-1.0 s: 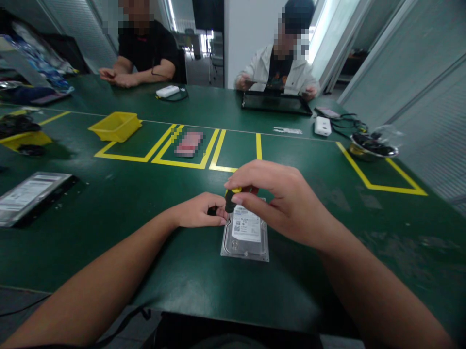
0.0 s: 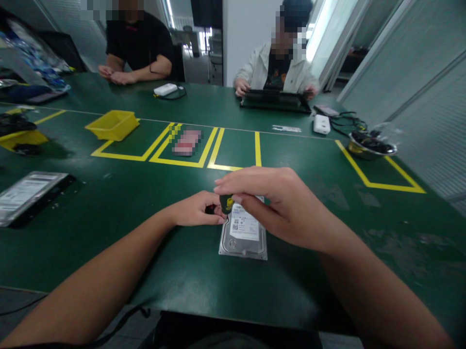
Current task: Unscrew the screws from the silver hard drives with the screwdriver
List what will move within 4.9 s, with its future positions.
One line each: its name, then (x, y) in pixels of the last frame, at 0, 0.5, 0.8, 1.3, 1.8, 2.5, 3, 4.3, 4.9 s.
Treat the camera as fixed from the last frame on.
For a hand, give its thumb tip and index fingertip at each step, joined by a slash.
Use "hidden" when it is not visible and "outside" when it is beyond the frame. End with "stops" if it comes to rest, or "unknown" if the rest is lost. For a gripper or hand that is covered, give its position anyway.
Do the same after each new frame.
right hand: (242, 195)/(217, 199) (234, 200)/(219, 193) (227, 199)/(229, 193) (217, 206)/(210, 194) (239, 196)/(217, 195) (234, 201)/(220, 197) (237, 197)/(220, 197) (240, 200)/(214, 198) (230, 198)/(218, 194)

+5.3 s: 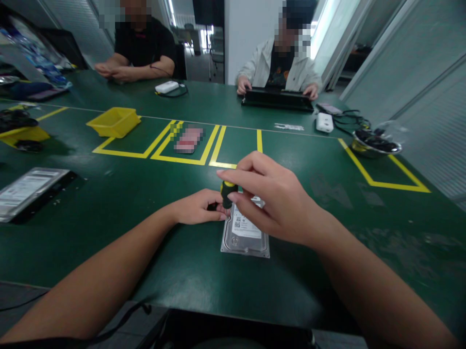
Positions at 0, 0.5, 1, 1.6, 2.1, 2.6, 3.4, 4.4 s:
black and yellow screwdriver: (228, 195) (235, 194) (231, 192) (230, 194) (230, 196) (234, 192) (241, 191) (303, 190)
left hand: (228, 217)/(228, 214) (230, 218)/(230, 214) (228, 218)/(229, 216) (227, 219)/(227, 216) (227, 219)/(227, 216) (228, 218)/(228, 215) (227, 204)/(227, 205) (222, 213)/(220, 209)
right hand: (240, 194)/(221, 183) (219, 199)/(235, 189) (229, 191)/(224, 180) (238, 191)/(228, 190) (249, 190)/(221, 188) (230, 196)/(231, 185) (230, 198)/(238, 183) (298, 194)/(315, 193)

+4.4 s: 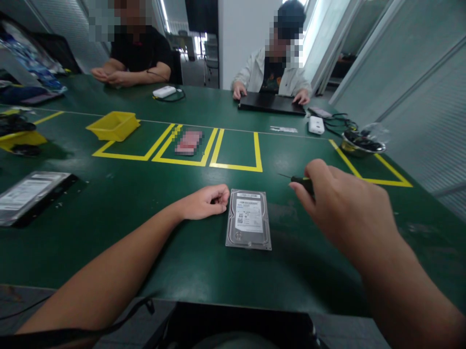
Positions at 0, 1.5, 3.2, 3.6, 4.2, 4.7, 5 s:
left hand: (226, 209)/(224, 205) (230, 207)/(225, 205) (230, 207)/(224, 205) (229, 205)/(225, 204) (236, 197)/(235, 197) (254, 220)/(259, 218) (252, 218)/(257, 215)
right hand: (296, 188)/(311, 186) (296, 190)/(302, 183) (396, 212)/(395, 214) (371, 198)/(372, 201) (266, 200)/(266, 207) (259, 214)/(258, 220) (259, 213)/(255, 220)

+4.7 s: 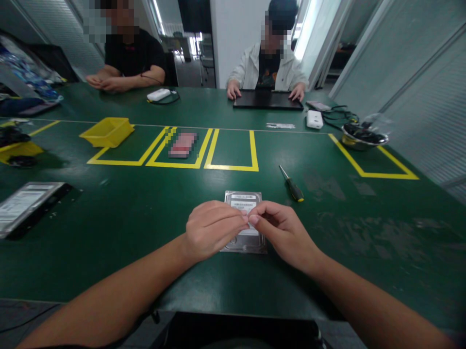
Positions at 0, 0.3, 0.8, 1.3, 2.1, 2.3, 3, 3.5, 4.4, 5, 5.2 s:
left hand: (244, 225)/(249, 223) (242, 223)/(247, 220) (242, 222)/(248, 218) (236, 212)/(239, 210) (238, 215)/(244, 216) (240, 213)/(245, 214) (259, 218)/(260, 221) (263, 218)/(263, 218) stops
right hand: (247, 219)/(248, 225) (247, 219)/(245, 225) (253, 222)/(241, 221) (267, 233)/(261, 221) (264, 256)/(257, 211) (263, 256)/(257, 211) (267, 257)/(259, 216) (274, 241)/(267, 220) (278, 236)/(270, 223) (278, 234)/(271, 223) (280, 232)/(272, 220)

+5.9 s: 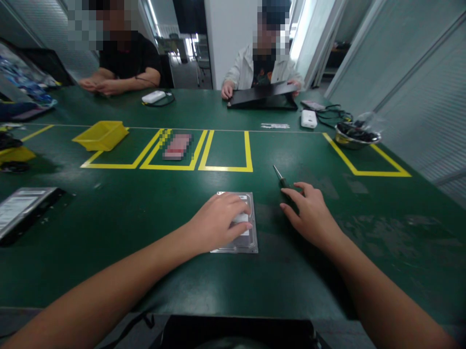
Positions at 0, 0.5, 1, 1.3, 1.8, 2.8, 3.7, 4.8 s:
black and yellow screwdriver: (283, 183) (281, 183) (298, 161) (305, 170) (269, 187) (265, 188) (263, 193) (260, 194)
left hand: (252, 224)/(251, 216) (250, 229)/(248, 221) (247, 228)/(249, 219) (247, 228)/(248, 219) (246, 232)/(252, 220) (247, 232)/(253, 222) (243, 232)/(251, 221) (242, 232)/(251, 221)
right hand: (283, 204)/(283, 190) (287, 194)/(281, 188) (297, 164)/(296, 155) (305, 175)/(300, 168) (264, 191)/(265, 189) (259, 188)/(261, 188) (267, 193)/(262, 188) (276, 194)/(257, 190)

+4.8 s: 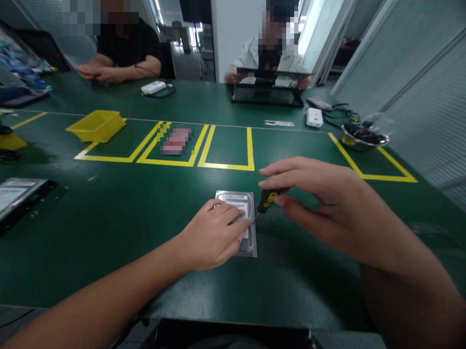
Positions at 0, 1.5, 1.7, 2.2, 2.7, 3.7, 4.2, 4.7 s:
right hand: (282, 201)/(261, 195) (273, 196)/(264, 188) (262, 199)/(270, 188) (275, 190)/(266, 184) (299, 193)/(267, 196) (293, 198)/(262, 191) (264, 199)/(274, 190) (267, 189)/(265, 186)

